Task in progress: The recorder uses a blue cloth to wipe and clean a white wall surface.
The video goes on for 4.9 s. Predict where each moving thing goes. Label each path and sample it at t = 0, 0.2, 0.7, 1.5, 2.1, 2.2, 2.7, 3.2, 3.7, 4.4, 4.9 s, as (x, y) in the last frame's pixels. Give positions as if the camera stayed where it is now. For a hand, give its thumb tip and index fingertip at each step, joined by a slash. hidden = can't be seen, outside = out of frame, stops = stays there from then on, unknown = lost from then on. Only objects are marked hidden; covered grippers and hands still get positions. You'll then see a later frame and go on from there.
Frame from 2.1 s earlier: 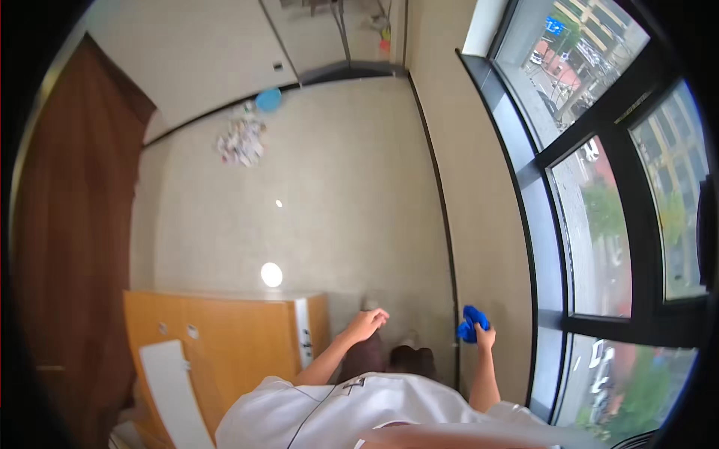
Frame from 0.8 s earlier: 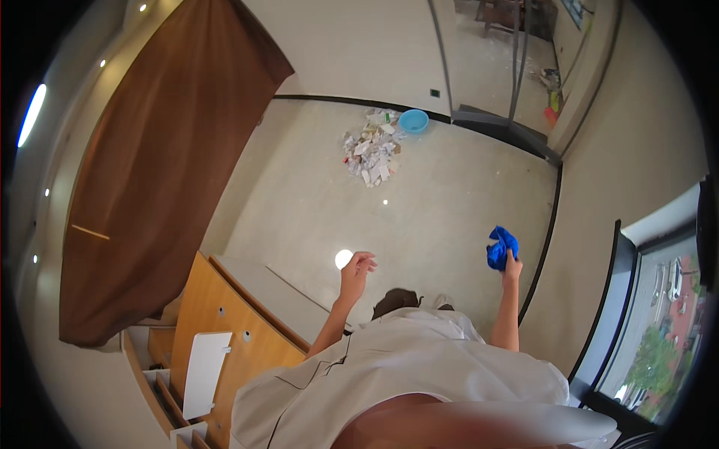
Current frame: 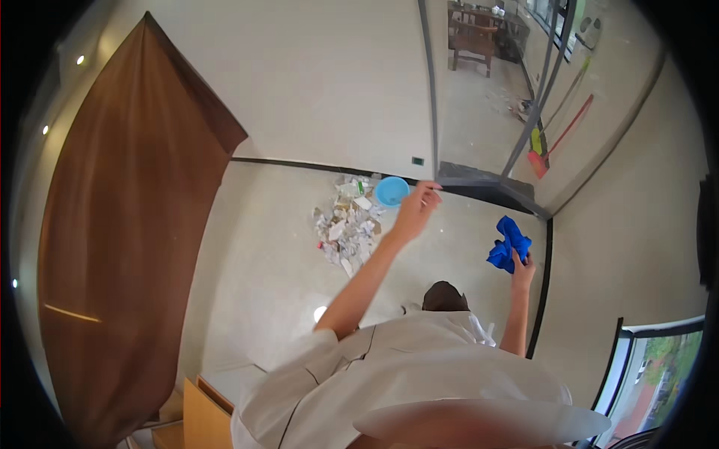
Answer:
blue cleaning cloth: (509, 245) (491, 192) outside outside outside outside outside outside outside outside outside
left hand: (437, 201)/(436, 189) (394, 191)/(393, 180) (306, 134)/(305, 130) (287, 62)/(288, 57) (275, 46)/(274, 41) (283, 38)/(281, 32) (292, 33)/(285, 24) (296, 30)/(287, 24) (291, 31)/(285, 24) (290, 33)/(286, 28) (290, 34)/(286, 30)
right hand: (514, 250)/(517, 246) (493, 191)/(505, 190) (397, 4)/outside outside outside outside outside outside outside outside outside

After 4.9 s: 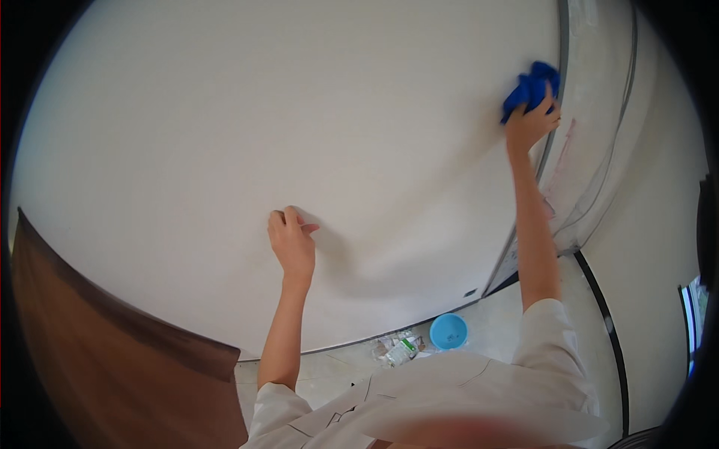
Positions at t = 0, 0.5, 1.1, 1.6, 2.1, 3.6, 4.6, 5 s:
blue cleaning cloth: (532, 90) (401, 97) (465, 118) (503, 133) (246, 133) (510, 121) (486, 117) (526, 129)
left hand: (304, 225)/(299, 222) (299, 236)/(296, 235) (304, 232)/(299, 232) (319, 231)/(308, 223) (280, 264)/(267, 251) (353, 300)/(340, 289) (318, 347)/(320, 346) (369, 309)/(372, 308)
right hand: (521, 99)/(542, 85) (416, 126)/(413, 98) (457, 134)/(476, 108) (502, 130)/(529, 125) (248, 160)/(236, 127) (495, 136)/(523, 116) (481, 133)/(498, 101) (515, 144)/(536, 122)

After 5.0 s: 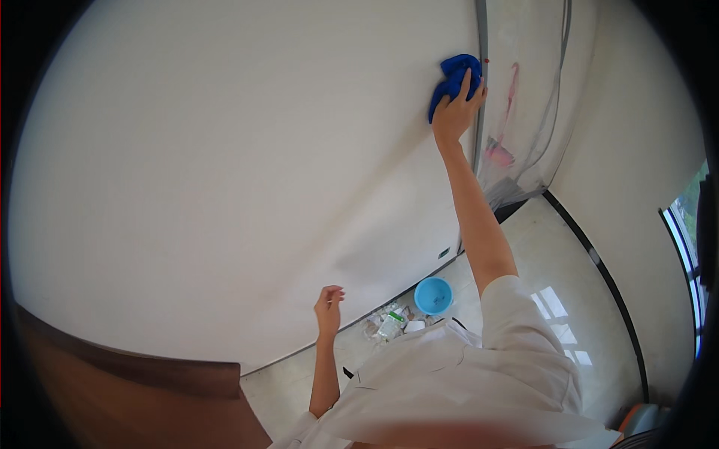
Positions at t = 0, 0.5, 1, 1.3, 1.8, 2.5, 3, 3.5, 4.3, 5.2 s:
blue cleaning cloth: (456, 82) (306, 185) (446, 71) (417, 149) (173, 152) (340, 78) (335, 128) (427, 116) (203, 211) (357, 71)
left hand: (337, 293)/(340, 291) (340, 323)/(343, 321) (335, 345)/(338, 344) (332, 332)/(334, 328) (308, 300)/(307, 291) (284, 359)/(283, 353) (285, 384)/(283, 380) (284, 387)/(281, 384) (256, 369)/(254, 362) (237, 378)/(236, 373)
right hand: (448, 100)/(465, 73) (315, 200)/(303, 178) (445, 87)/(455, 59) (407, 154)/(436, 132) (180, 157)/(151, 138) (328, 92)/(356, 67) (340, 142)/(332, 117) (418, 118)/(438, 104) (214, 223)/(192, 204) (348, 75)/(376, 55)

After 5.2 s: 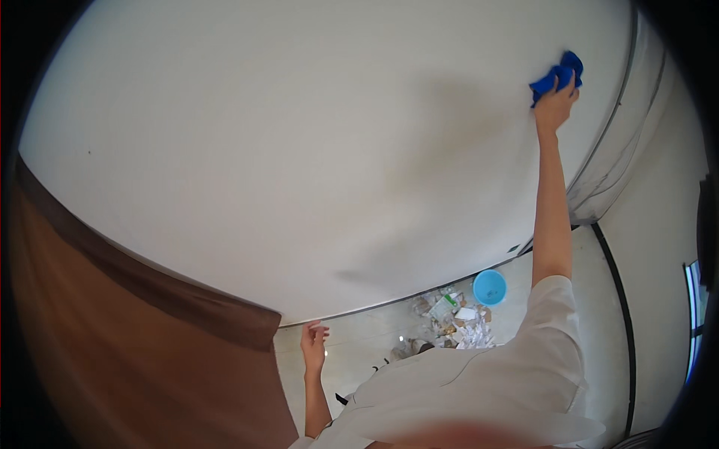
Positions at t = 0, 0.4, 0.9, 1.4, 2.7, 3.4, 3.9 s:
blue cleaning cloth: (558, 76) (555, 102) (254, 86) (161, 224) (228, 119) (129, 206) (149, 214)
left hand: (320, 326)/(318, 319) (342, 307)/(340, 299) (284, 319)/(283, 312) (233, 298)/(219, 291) (271, 126)/(236, 103) (138, 199)/(114, 207) (167, 209)/(139, 219)
right hand: (553, 76)/(573, 73) (553, 98)/(569, 101) (249, 108)/(237, 74) (174, 228)/(149, 232) (372, 218)/(373, 211) (420, 209)/(421, 203) (395, 227)/(394, 222)

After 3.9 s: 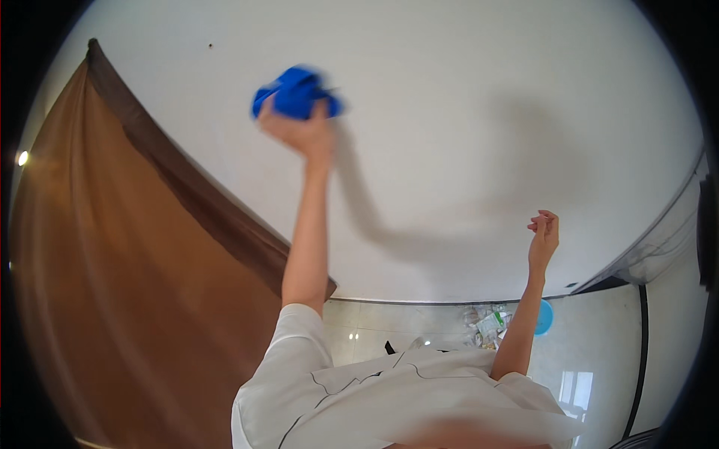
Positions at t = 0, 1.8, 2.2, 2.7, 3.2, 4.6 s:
blue cleaning cloth: (297, 95) (643, 163) (422, 146) (240, 183) (568, 154) (487, 154)
left hand: (323, 101)/(280, 95) (645, 183)/(664, 174) (439, 163)/(434, 131) (246, 176)/(222, 179) (571, 171)/(586, 163) (492, 165)/(504, 158)
right hand: (543, 217)/(541, 212) (565, 256)/(569, 256) (574, 232)/(578, 233) (511, 219)/(521, 216) (559, 242)/(582, 241) (505, 219)/(505, 217)

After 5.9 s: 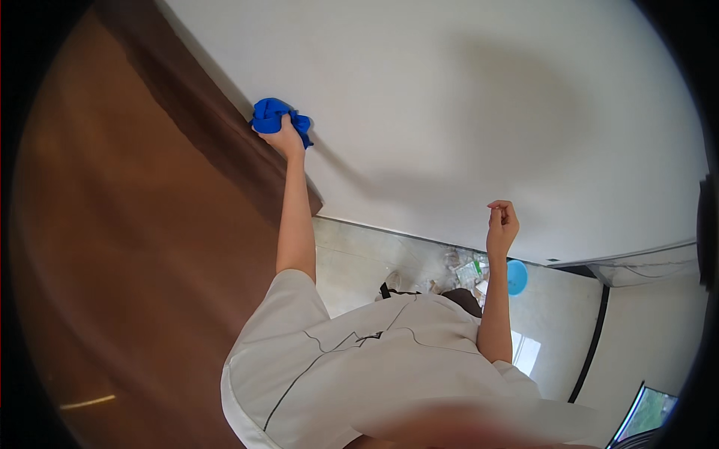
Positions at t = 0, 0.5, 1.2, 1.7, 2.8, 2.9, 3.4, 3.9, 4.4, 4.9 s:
blue cleaning cloth: (279, 120) (421, 138) (651, 230) (620, 219) (337, 157) (377, 157) (643, 209) (632, 231) (541, 179) (332, 152)
left hand: (289, 116)/(269, 113) (429, 148)/(415, 126) (649, 237)/(657, 242) (616, 227)/(627, 232) (339, 151)/(327, 143) (389, 151)/(370, 141) (641, 221)/(653, 212) (629, 238)/(635, 242) (542, 190)/(560, 190) (347, 158)/(343, 144)
right hand: (495, 210)/(491, 208) (504, 216)/(500, 212) (600, 298)/(599, 294) (586, 282)/(587, 278) (568, 246)/(570, 244) (574, 248)/(575, 246) (620, 275)/(615, 273) (602, 299)/(596, 297) (574, 241)/(571, 239) (528, 231)/(527, 230)

